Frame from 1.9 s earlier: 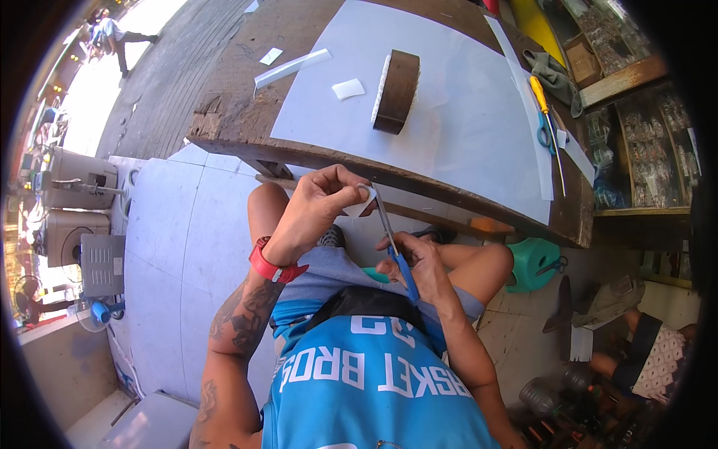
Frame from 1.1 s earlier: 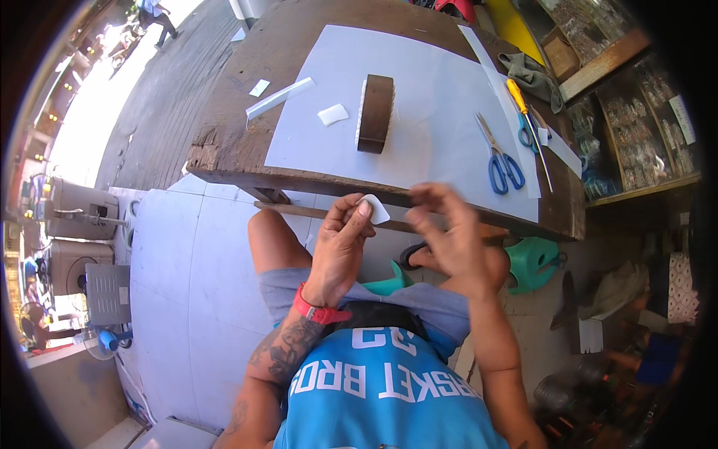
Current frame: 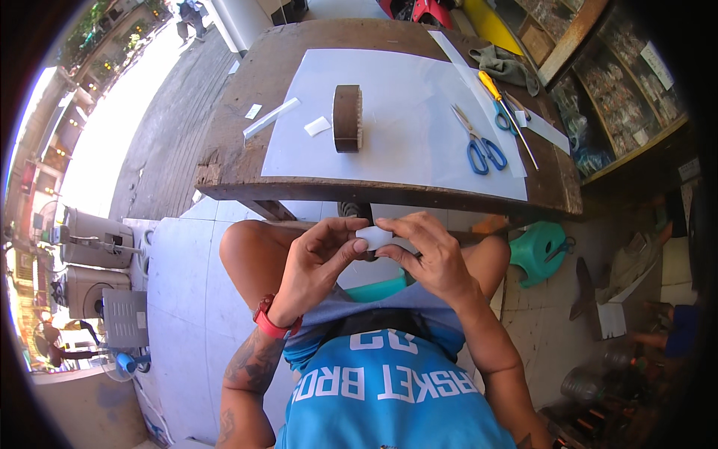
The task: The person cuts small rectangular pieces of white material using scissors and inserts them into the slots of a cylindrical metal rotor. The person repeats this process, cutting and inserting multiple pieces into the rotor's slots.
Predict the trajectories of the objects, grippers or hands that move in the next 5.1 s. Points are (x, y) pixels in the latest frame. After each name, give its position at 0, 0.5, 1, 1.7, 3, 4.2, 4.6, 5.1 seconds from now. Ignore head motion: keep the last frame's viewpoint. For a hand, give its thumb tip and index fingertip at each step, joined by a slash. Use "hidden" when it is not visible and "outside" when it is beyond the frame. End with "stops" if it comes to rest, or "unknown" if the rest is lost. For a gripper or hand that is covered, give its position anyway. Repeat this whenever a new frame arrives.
small white insulation piece: (374, 237) (370, 222) (371, 223) (355, 228) (307, 151) (345, 128) (339, 133) (341, 137)
left hand: (363, 242)/(365, 224) (360, 238)/(359, 214) (361, 234)/(362, 219) (351, 239)/(352, 224) (288, 171)/(278, 158) (324, 140)/(313, 130) (311, 145)/(311, 132) (307, 147)/(309, 140)
right hand: (381, 253)/(380, 222) (378, 238)/(378, 207) (379, 231)/(380, 216) (373, 237)/(364, 225) (386, 178)/(382, 159) (385, 162)/(384, 149) stops

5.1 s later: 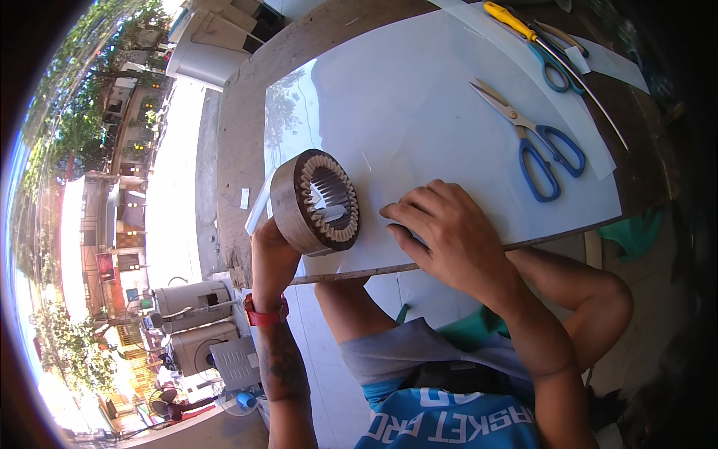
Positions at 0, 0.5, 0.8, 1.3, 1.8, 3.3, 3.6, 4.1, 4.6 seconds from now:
small white insulation piece: (302, 204) (302, 204) (302, 204) (302, 204) (304, 202) (357, 289) (358, 291) (381, 311) (375, 292)
left hand: (308, 227)/(309, 216) (340, 267)/(298, 230) (342, 269)/(295, 229) (269, 236)/(257, 218) (312, 203)/(298, 194) (352, 294)/(358, 271) (354, 299)/(360, 272) (376, 313)/(376, 283) (378, 297)/(374, 264)
right hand: (399, 232)/(394, 212) (378, 245)/(372, 209) (378, 243)/(368, 210) (424, 206)/(418, 175) (429, 209)/(421, 191) (370, 279)/(374, 269) (370, 280)/(375, 272) (386, 301)/(393, 285) (540, 169)/(550, 135)

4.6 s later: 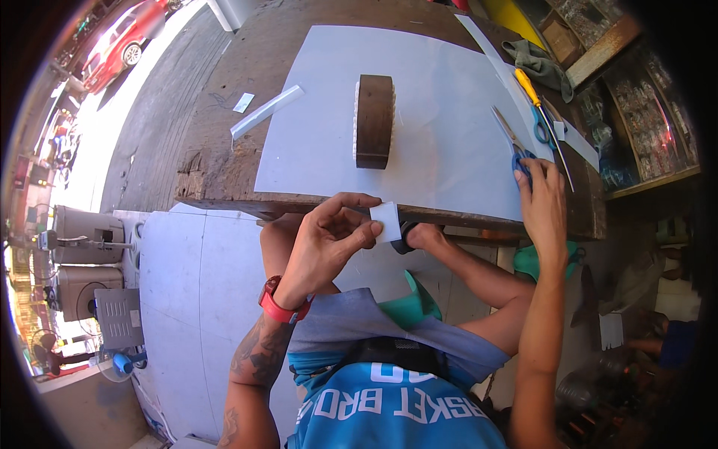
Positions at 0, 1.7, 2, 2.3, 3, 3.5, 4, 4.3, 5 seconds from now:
large blue-handled scissors: (517, 148) (448, 212) (443, 212) (443, 213) (443, 213) (442, 214) (442, 216) (441, 215) (462, 216)
small white insulation piece: (386, 221) (403, 224) (405, 222) (403, 224) (403, 227) (403, 229) (403, 229) (402, 230) (397, 221)
left hand: (381, 230)/(375, 203) (393, 223)/(388, 211) (395, 224)/(391, 211) (392, 226)/(390, 204) (392, 229)/(389, 207) (393, 230)/(389, 208) (392, 230)/(388, 208) (394, 231)/(389, 207) (395, 226)/(390, 218)
right hand: (517, 178)/(528, 162) (414, 227)/(421, 206) (411, 227)/(420, 205) (411, 225)/(420, 207) (412, 224)/(421, 207) (411, 225)/(419, 209) (411, 225)/(420, 209) (410, 227)/(419, 210) (430, 223)/(440, 207)

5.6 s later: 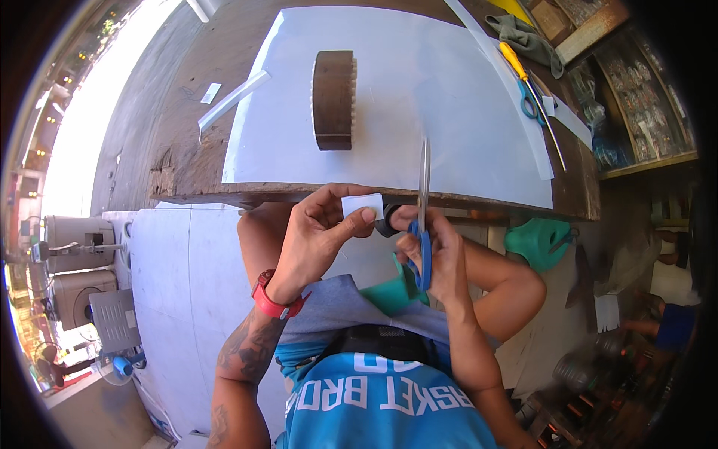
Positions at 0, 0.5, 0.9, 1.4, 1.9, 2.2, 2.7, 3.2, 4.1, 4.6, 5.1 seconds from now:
large blue-handled scissors: (422, 222) (390, 263) (390, 263) (394, 262) (394, 263) (424, 229) (417, 228) (387, 266) (388, 265) (421, 222) (405, 219)
small white insulation piece: (362, 207) (356, 200) (356, 201) (361, 210) (358, 210) (384, 239) (368, 237) (355, 209) (358, 219) (359, 226) (354, 227)
left hand: (371, 212)/(366, 192) (366, 204)/(361, 184) (365, 205)/(361, 186) (368, 210)/(366, 197) (367, 213)/(364, 198) (368, 256)/(377, 248) (373, 241)/(368, 224) (359, 205)/(359, 198) (364, 216)/(363, 210) (364, 224)/(363, 216) (358, 221)/(356, 213)
right hand: (389, 239)/(400, 219) (364, 292)/(379, 269) (363, 289)/(378, 270) (367, 284)/(381, 268) (367, 286)/(378, 267) (398, 239)/(397, 225) (383, 239)/(393, 219) (359, 293)/(375, 270) (361, 288)/(377, 272) (389, 234)/(396, 213) (376, 233)/(384, 218)

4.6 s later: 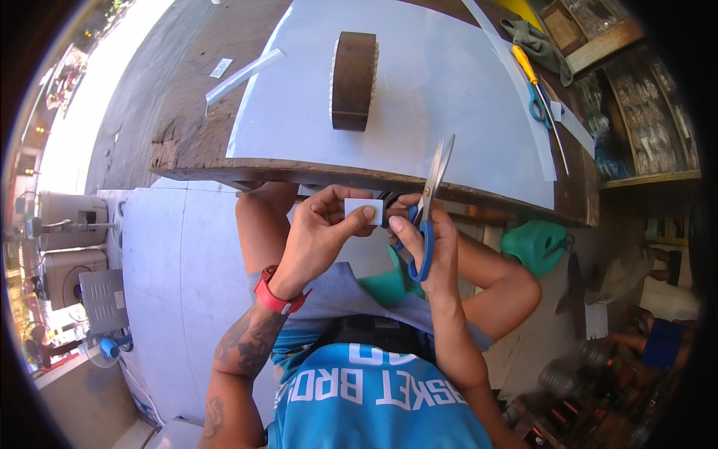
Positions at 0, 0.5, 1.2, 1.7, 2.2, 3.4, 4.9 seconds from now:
large blue-handled scissors: (426, 211) (410, 207) (388, 255) (395, 259) (396, 260) (436, 188) (384, 210)
small white insulation piece: (363, 211) (359, 211) (353, 199) (353, 203) (355, 204) (365, 61) (358, 118)
left hand: (369, 208)/(368, 201) (363, 206)/(361, 198) (357, 192)/(357, 184) (360, 198)/(358, 193) (361, 198)/(361, 194) (372, 53)/(370, 44) (366, 111)/(360, 99)
right hand: (394, 221)/(401, 201) (380, 219)/(389, 205) (362, 277)/(374, 257) (371, 287)/(381, 265) (374, 285)/(383, 267) (400, 186)/(411, 166) (344, 239)/(361, 207)

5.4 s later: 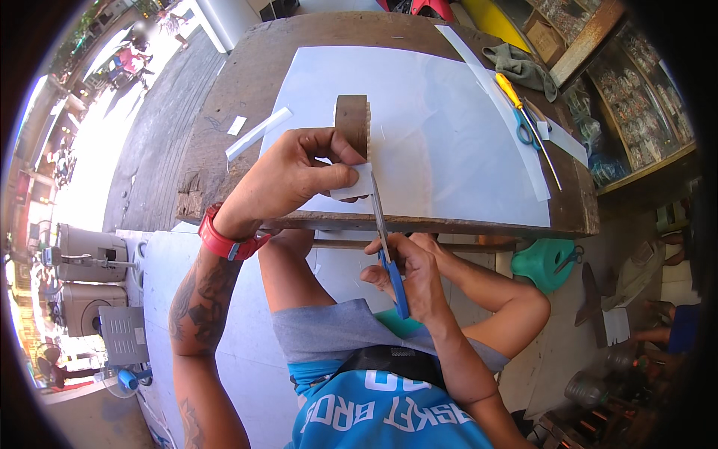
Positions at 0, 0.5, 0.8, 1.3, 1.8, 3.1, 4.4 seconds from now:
large blue-handled scissors: (386, 251) (386, 252) (406, 236) (425, 225) (433, 220) (395, 280) (417, 213)
small white insulation piece: (352, 182) (356, 194) (362, 204) (362, 254) (390, 239) (367, 228) (368, 218)
left hand: (357, 178)/(355, 170) (355, 189)/(358, 183) (362, 201)/(362, 191) (363, 256)/(367, 247) (383, 248)/(376, 235) (364, 219)/(363, 217) (372, 237)/(357, 219)
right hand: (357, 276)/(370, 251) (356, 276)/(371, 254) (371, 259)/(378, 234) (395, 243)/(402, 216) (393, 240)/(401, 218) (368, 301)/(381, 285) (386, 222)/(393, 204)

